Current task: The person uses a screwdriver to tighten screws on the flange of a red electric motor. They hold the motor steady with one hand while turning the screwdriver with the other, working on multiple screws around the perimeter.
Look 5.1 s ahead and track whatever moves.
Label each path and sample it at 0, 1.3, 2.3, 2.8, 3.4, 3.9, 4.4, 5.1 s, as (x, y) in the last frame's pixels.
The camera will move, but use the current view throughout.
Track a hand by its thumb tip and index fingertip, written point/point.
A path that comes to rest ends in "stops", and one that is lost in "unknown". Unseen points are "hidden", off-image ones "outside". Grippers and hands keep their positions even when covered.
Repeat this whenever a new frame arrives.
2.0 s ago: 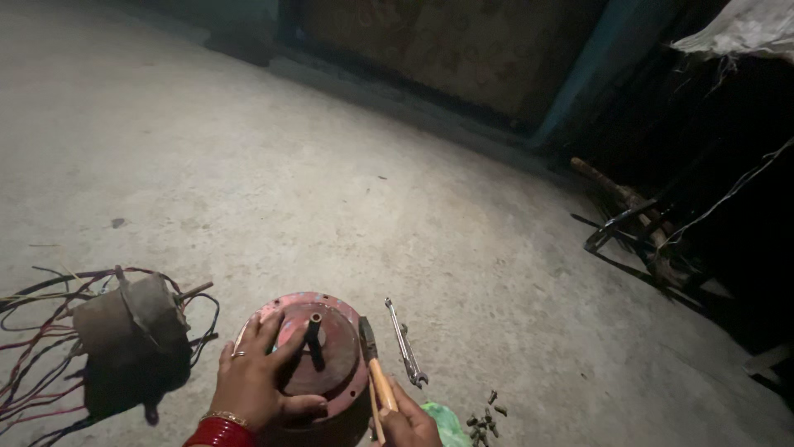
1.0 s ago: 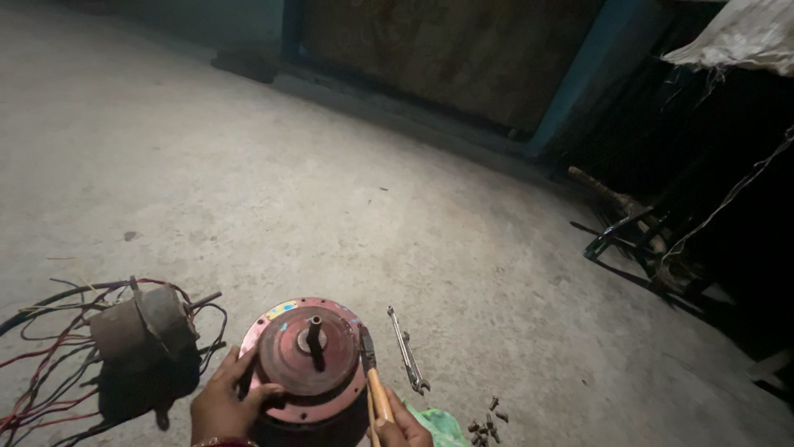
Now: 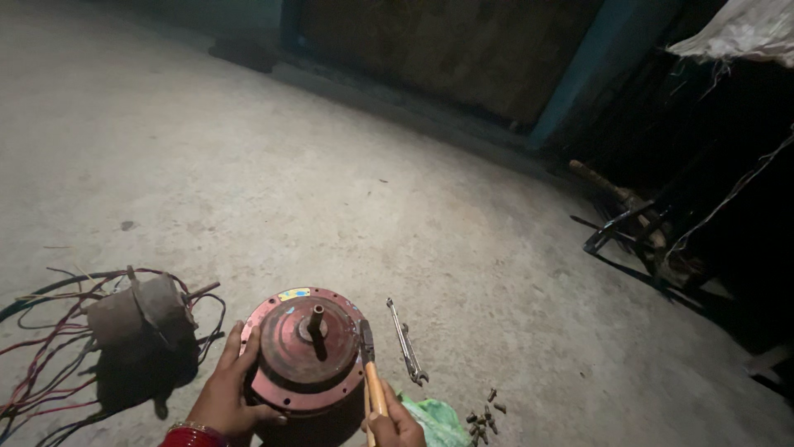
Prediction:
orange-handled pliers: (373, 380) (377, 372) (377, 378) (377, 379) (379, 377) (380, 374) (379, 377) (400, 372)
left hand: (282, 420)/(257, 323) (311, 402)/(249, 318) (278, 391)/(261, 318) (308, 396)/(279, 318) (339, 410)/(293, 316) (333, 415)/(296, 313) (322, 417)/(302, 304) (327, 405)/(295, 314)
right hand: (377, 419)/(380, 387) (380, 411)/(385, 379) (379, 417)/(386, 383) (379, 417)/(385, 385) (382, 416)/(387, 384) (383, 411)/(388, 380) (384, 412)/(391, 383) (398, 403)/(408, 372)

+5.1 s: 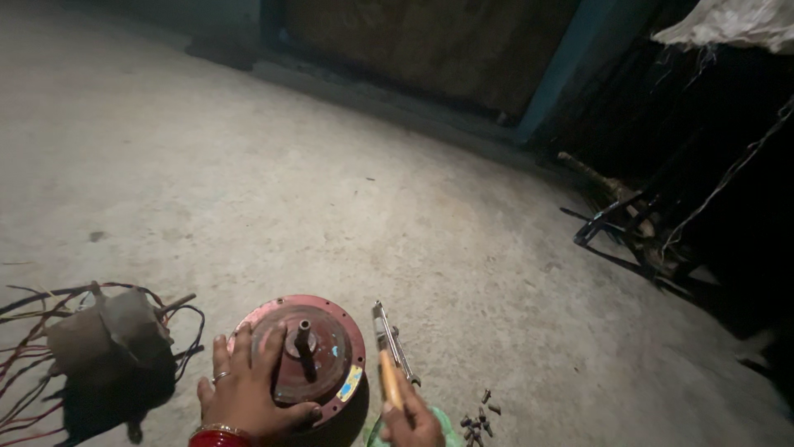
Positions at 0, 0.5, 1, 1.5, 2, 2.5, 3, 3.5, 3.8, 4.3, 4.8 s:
orange-handled pliers: (391, 375) (440, 375) (426, 378) stops
small metal screw: hidden hidden hidden hidden hidden hidden hidden hidden hidden (370, 414) (347, 403)
left hand: (314, 416)/(278, 323) (319, 419)/(285, 321) (315, 420)/(282, 321) (314, 416)/(283, 322) (316, 419)/(282, 323) (313, 419)/(280, 322) (314, 418)/(282, 320) (314, 417)/(281, 320) (314, 416)/(283, 319) (314, 428)/(285, 321) (322, 432)/(284, 316)
right hand: (389, 408)/(398, 375) (432, 409)/(446, 375) (483, 422)/(479, 401) (501, 436)/(499, 414) (469, 431)/(494, 431) (468, 418)/(477, 414) outside outside outside (380, 421)/(377, 404) (350, 412)/(356, 394)

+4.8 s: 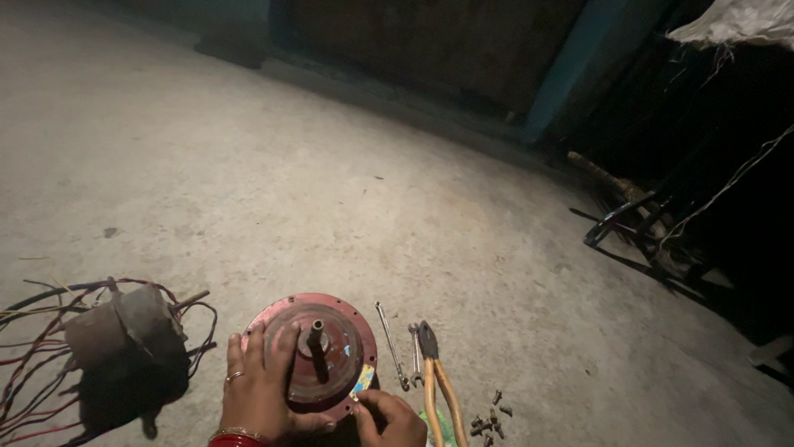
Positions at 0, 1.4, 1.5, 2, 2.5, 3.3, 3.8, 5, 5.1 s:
dark-handled screwdriver: hidden hidden hidden (354, 420) (404, 388) (390, 384) (389, 375) (389, 369) (395, 368)
left hand: (330, 425)/(295, 309) (330, 419)/(295, 312) (331, 417)/(296, 309) (327, 416)/(290, 323) (355, 412)/(334, 377) (353, 411)/(343, 387) (354, 412)/(344, 389) (358, 414)/(352, 392) (357, 413)/(350, 392)
right hand: (358, 406)/(364, 389) outside/(337, 421) outside/(335, 427) (354, 439)/(359, 402) (416, 389)/(431, 374) (396, 387)/(413, 364) (387, 382)/(407, 345) (374, 374)/(401, 331) (380, 376)/(408, 335)

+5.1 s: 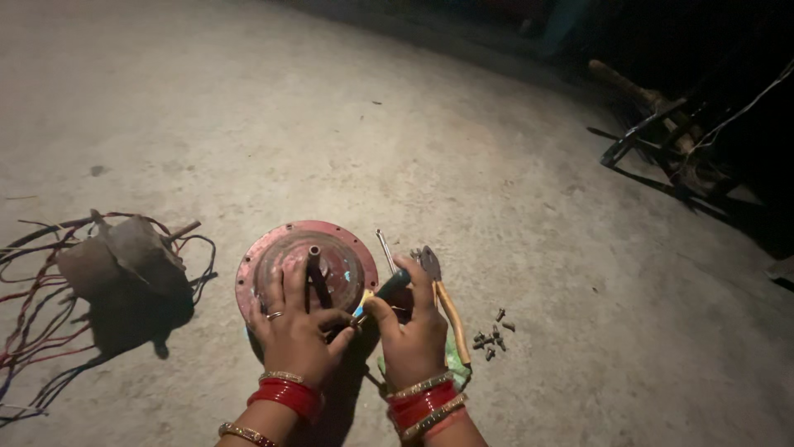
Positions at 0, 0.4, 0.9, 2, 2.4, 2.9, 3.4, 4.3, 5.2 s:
dark-handled screwdriver: (385, 292) (371, 303) (375, 303) (378, 298) (374, 300) (368, 305) (374, 303) (370, 303) (364, 307)
right hand: (370, 300)/(397, 260) (362, 312)/(385, 259) (357, 307)/(381, 275) (370, 309)/(406, 258) (363, 309)/(384, 271) (368, 313)/(379, 265) (367, 309)/(382, 274) (367, 309)/(383, 273) (371, 311)/(381, 266)

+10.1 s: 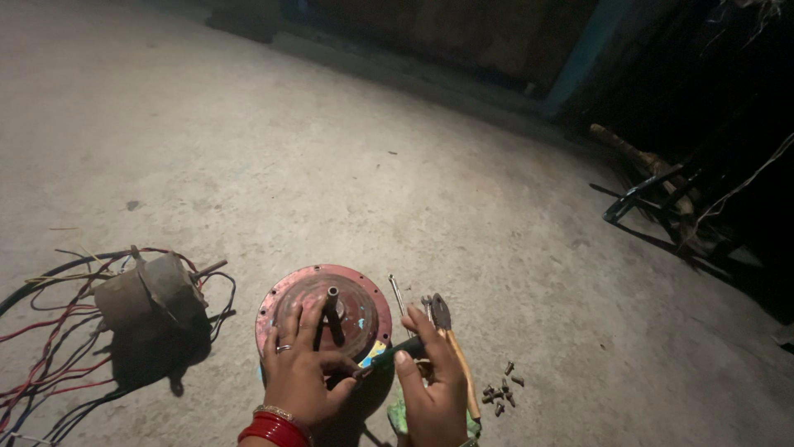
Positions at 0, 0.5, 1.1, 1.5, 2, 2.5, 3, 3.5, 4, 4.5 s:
left hand: (352, 387)/(353, 366) (353, 387)/(356, 365) (354, 387)/(357, 365) (354, 387)/(357, 363) (352, 386)/(348, 359) (353, 388)/(356, 364) (354, 389)/(354, 360) (356, 389)/(359, 360) (357, 384)/(358, 362) (355, 397)/(345, 328)
right hand: (399, 354)/(413, 310) (389, 355)/(405, 315) (383, 359)/(398, 324) (377, 364)/(392, 326) (382, 363)/(395, 326) (381, 361)/(395, 319) (377, 356)/(398, 317) (377, 360)/(391, 330) (388, 360)/(394, 324) (381, 357)/(391, 327)

